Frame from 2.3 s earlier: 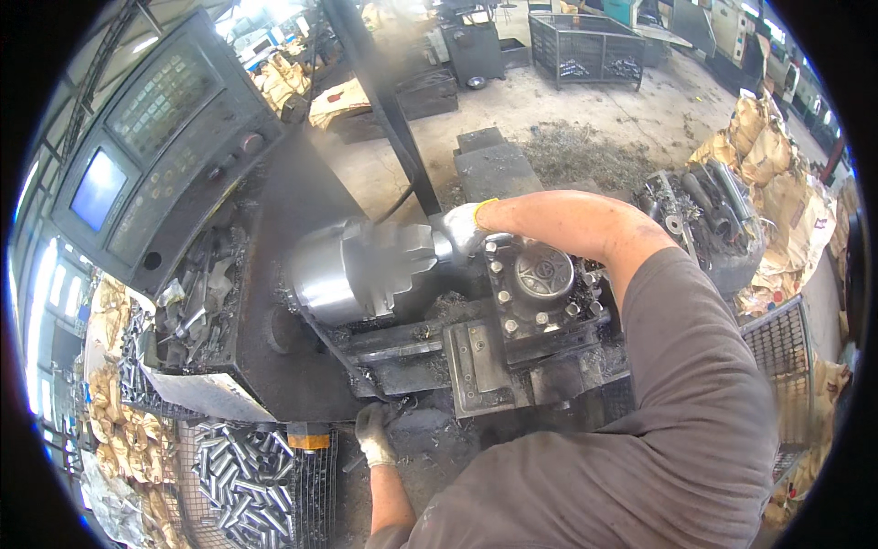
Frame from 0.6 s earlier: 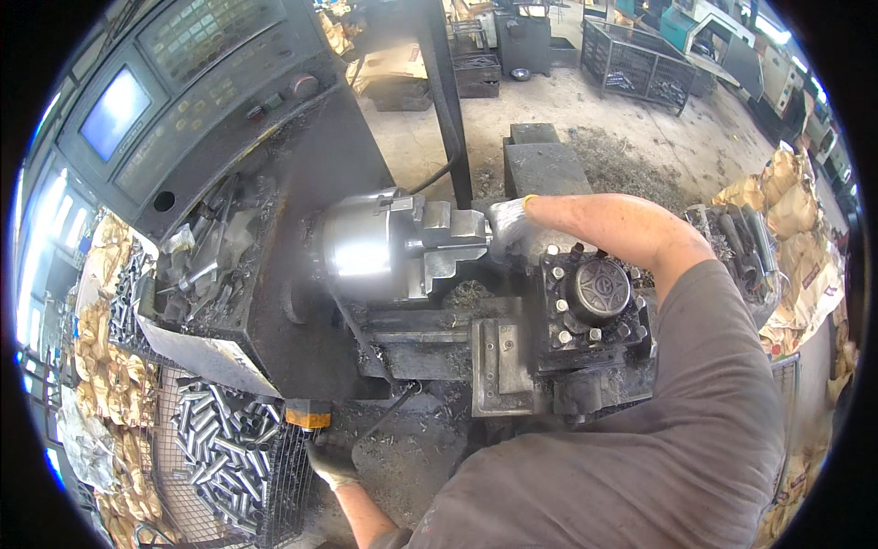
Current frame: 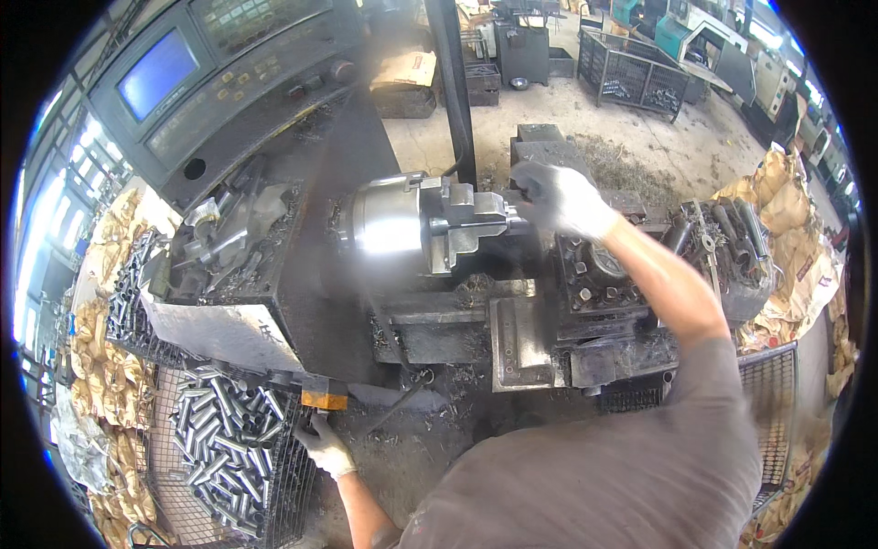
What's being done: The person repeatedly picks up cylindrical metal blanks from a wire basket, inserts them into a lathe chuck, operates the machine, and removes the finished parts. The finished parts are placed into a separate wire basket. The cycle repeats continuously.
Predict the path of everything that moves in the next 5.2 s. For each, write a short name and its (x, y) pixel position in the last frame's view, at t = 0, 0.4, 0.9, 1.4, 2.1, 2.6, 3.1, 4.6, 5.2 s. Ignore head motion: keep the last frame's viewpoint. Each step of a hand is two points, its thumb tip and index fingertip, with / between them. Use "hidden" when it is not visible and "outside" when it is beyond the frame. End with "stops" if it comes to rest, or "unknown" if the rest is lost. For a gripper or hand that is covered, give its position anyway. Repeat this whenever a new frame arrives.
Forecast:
left hand: (312, 413)/(308, 414) (323, 155)/(295, 117) (426, 366)/(421, 356) outside outside outside outside unknown
right hand: (525, 216)/(522, 191) (543, 392)/(537, 371) (517, 423)/(509, 411) outside outside unknown

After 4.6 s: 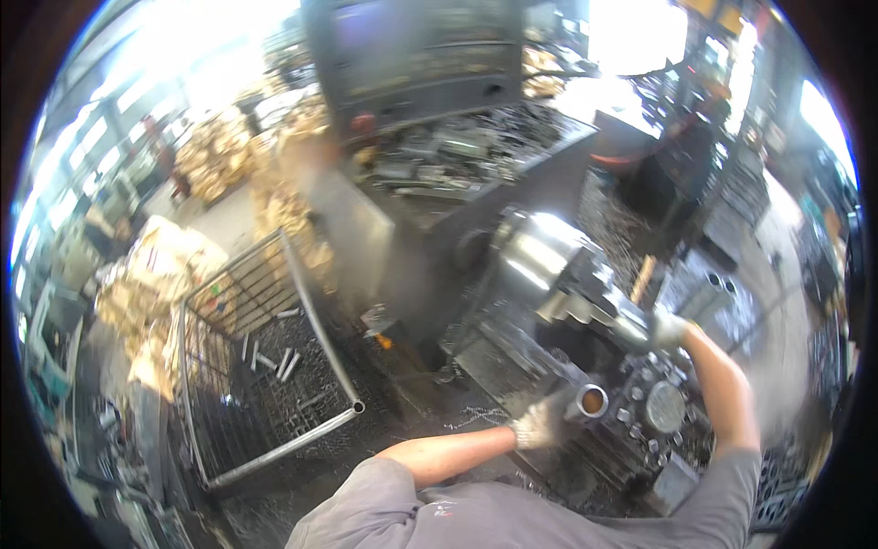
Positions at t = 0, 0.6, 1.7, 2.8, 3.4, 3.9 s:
steel tube: (632, 327) (541, 425) (607, 481) stops
steel tube: (584, 404) (588, 408) (546, 376) (651, 308) (625, 322) (632, 324)
split clamping sleeve half: hidden (547, 440) (527, 433) (659, 310) hidden hidden
split clamping sleeve half: hidden (533, 435) (533, 371) (651, 320) hidden hidden
left hand: (583, 424)/(588, 391) (555, 446)/(560, 423) (541, 360)/(546, 345) (548, 362)/(553, 360) (350, 337)/(365, 347) (356, 331)/(364, 340)
right hand: (639, 348)/(642, 328) (535, 471)/(576, 430) (534, 492)/(552, 476) (664, 347)/(668, 312) (626, 353)/(634, 336) (648, 327)/(664, 304)

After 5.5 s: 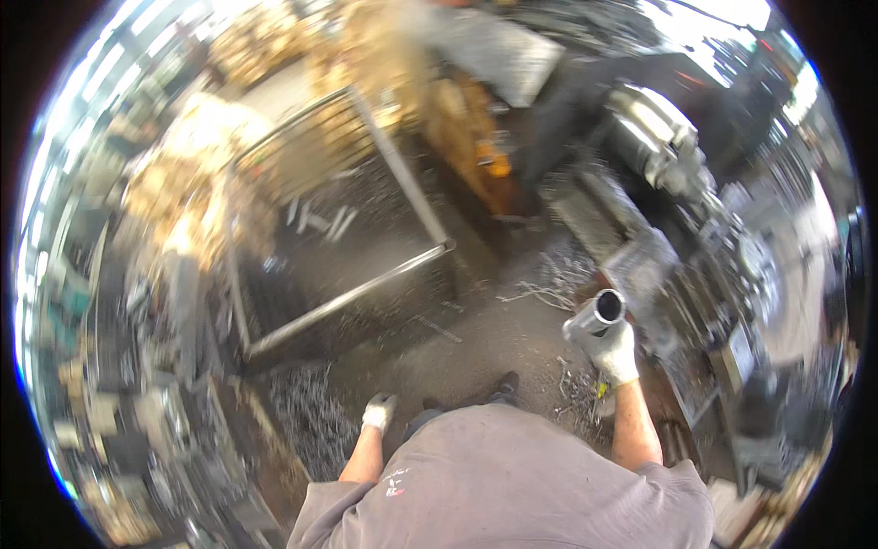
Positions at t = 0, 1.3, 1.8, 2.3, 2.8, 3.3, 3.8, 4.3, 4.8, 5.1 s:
steel tube: hidden (179, 530) (198, 526) (206, 521) (206, 526) (171, 497) (176, 537) (259, 482) hidden hidden
steel tube: (595, 316) (195, 475) (195, 475) (195, 475) (195, 475) (195, 475) (195, 475) (195, 475) (203, 486) (276, 548)
split clamping sleeve half: hidden hidden hidden hidden hidden (165, 490) (185, 535) (276, 524) (287, 528) (296, 540)
split clamping sleeve half: hidden hidden hidden hidden hidden (167, 484) (181, 527) (220, 521) (255, 512) (253, 512)
left hand: (391, 401)/(389, 400) outside (334, 524)/(337, 520) outside outside outside (196, 546)/(189, 544) (265, 540)/(262, 525) (272, 543)/(269, 523) outside/(278, 538)
right hand: (576, 325)/(582, 321) (188, 454)/(185, 454) (204, 507)/(203, 505) (202, 506)/(202, 502) (207, 516)/(206, 520) (172, 479)/(165, 475) (193, 540)/(191, 528) (271, 451)/(267, 439) (230, 482)/(218, 474) (271, 510)/(256, 508)

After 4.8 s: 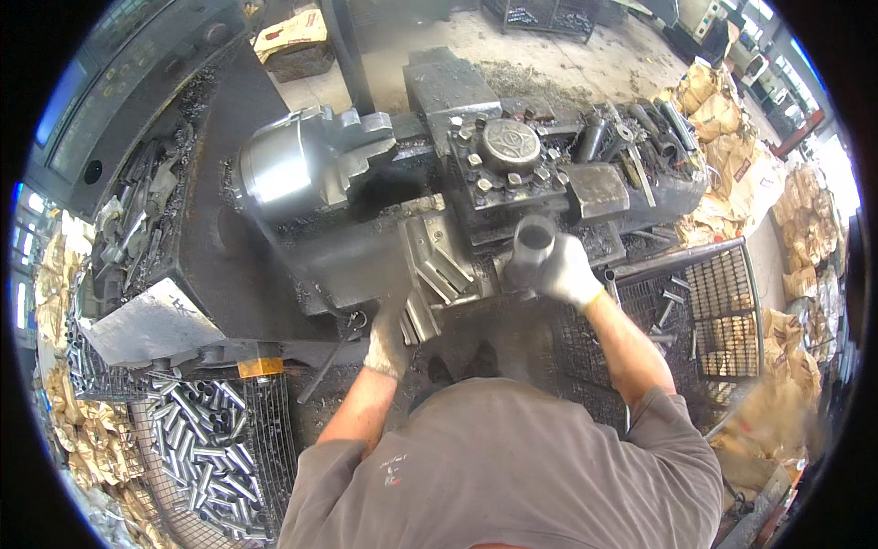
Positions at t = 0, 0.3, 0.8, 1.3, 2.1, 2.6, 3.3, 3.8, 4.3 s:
steel tube: (530, 251) (395, 311) (434, 234) (435, 63) (398, 133) (402, 125) (402, 125) hidden hidden
split clamping sleeve half: (418, 316) (395, 316) (429, 252) (451, 72) (360, 156) (355, 145) hidden hidden hidden
split clamping sleeve half: (446, 272) (446, 268) (450, 230) (447, 59) hidden hidden hidden hidden hidden
left hand: (393, 283)/(424, 284) (374, 281)/(397, 286) (404, 186)/(401, 161) (354, 74)/(332, 78) (261, 392)/(275, 399) (252, 377)/(236, 381) (209, 104)/(176, 81) outside (650, 535)/(659, 535)
right hand: (515, 278)/(523, 252) (447, 298)/(449, 269) (429, 282)/(434, 249) (477, 94)/(457, 59) (423, 150)/(418, 137) (501, 132)/(492, 117) (486, 299)/(479, 287) (390, 450)/(384, 443) outside

